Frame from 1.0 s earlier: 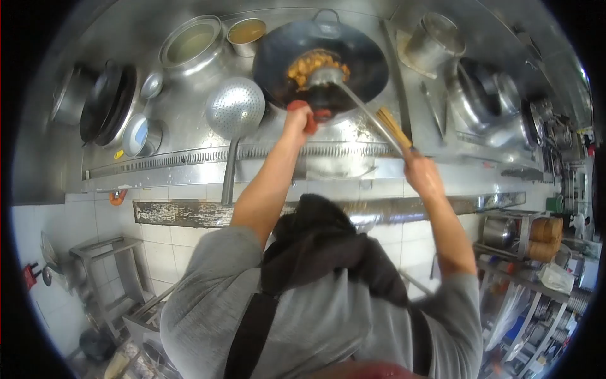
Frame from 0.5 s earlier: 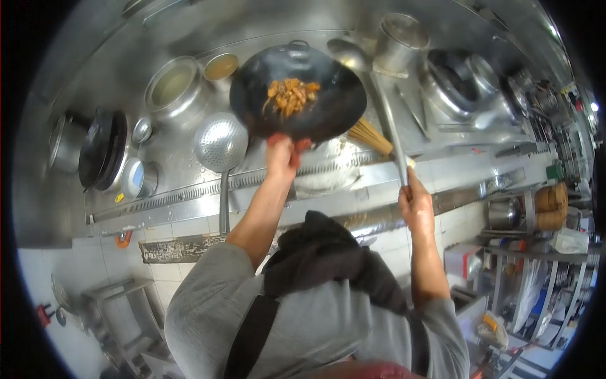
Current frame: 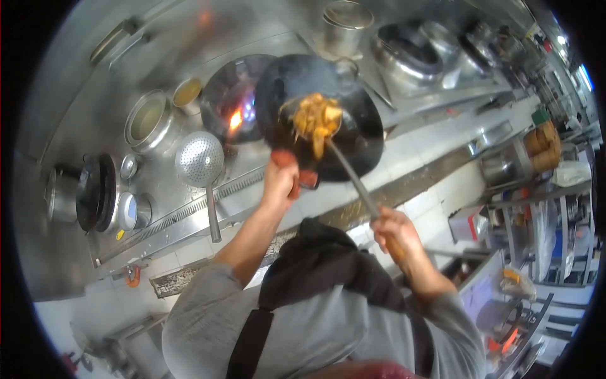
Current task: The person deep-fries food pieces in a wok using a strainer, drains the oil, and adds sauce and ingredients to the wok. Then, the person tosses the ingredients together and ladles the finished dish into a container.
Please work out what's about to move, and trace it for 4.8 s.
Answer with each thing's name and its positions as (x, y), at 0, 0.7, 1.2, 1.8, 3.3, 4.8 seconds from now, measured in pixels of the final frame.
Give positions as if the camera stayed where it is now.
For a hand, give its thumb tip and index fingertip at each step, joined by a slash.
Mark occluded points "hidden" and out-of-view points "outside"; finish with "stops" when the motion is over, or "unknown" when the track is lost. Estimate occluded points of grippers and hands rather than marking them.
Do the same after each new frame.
large black wok: (320, 118) (447, 233) (455, 263) (456, 256) (420, 213) (411, 204)
long metal ladle with wooden handle: (352, 177) (432, 291) (435, 354) (424, 353) (415, 275) (395, 249)
red cloth pot holder: (294, 171) (394, 233) (412, 248) (413, 244) (376, 216) (368, 217)
stir-fried golden food pieces: (316, 118) (448, 230) (474, 321) (455, 323) stops
left hand: (298, 174)/(295, 158) (405, 251)/(410, 244) (414, 250)/(422, 245) (417, 247)/(422, 241) (380, 215)/(384, 210) (372, 214)/(375, 208)
right hand: (378, 223)/(370, 212) (419, 340)/(423, 326) (403, 370)/(412, 366) (391, 363)/(406, 364) (400, 313)/(412, 301) (390, 294)/(391, 278)

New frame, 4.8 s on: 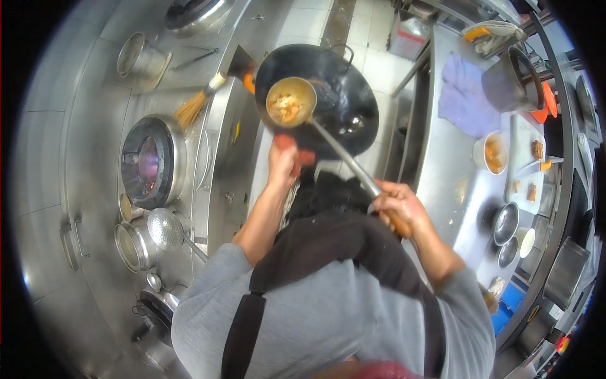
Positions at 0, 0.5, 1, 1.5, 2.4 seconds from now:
large black wok: (317, 100) (320, 94) (325, 101) (331, 81) (305, 62)
long metal ladle with wooden handle: (341, 154) (370, 114) (347, 141) (501, 209) (495, 214)
red cloth pot holder: (294, 153) (295, 152) (298, 143) (294, 119) (269, 103)
left hand: (295, 147)/(291, 140) (298, 149)/(293, 137) (300, 139)/(299, 130) (296, 118)/(295, 109) (269, 98)/(268, 91)
right hand: (379, 200)/(371, 181) (383, 154)/(383, 139) (388, 194)/(378, 170) (473, 262)/(487, 243) (459, 262)/(471, 256)

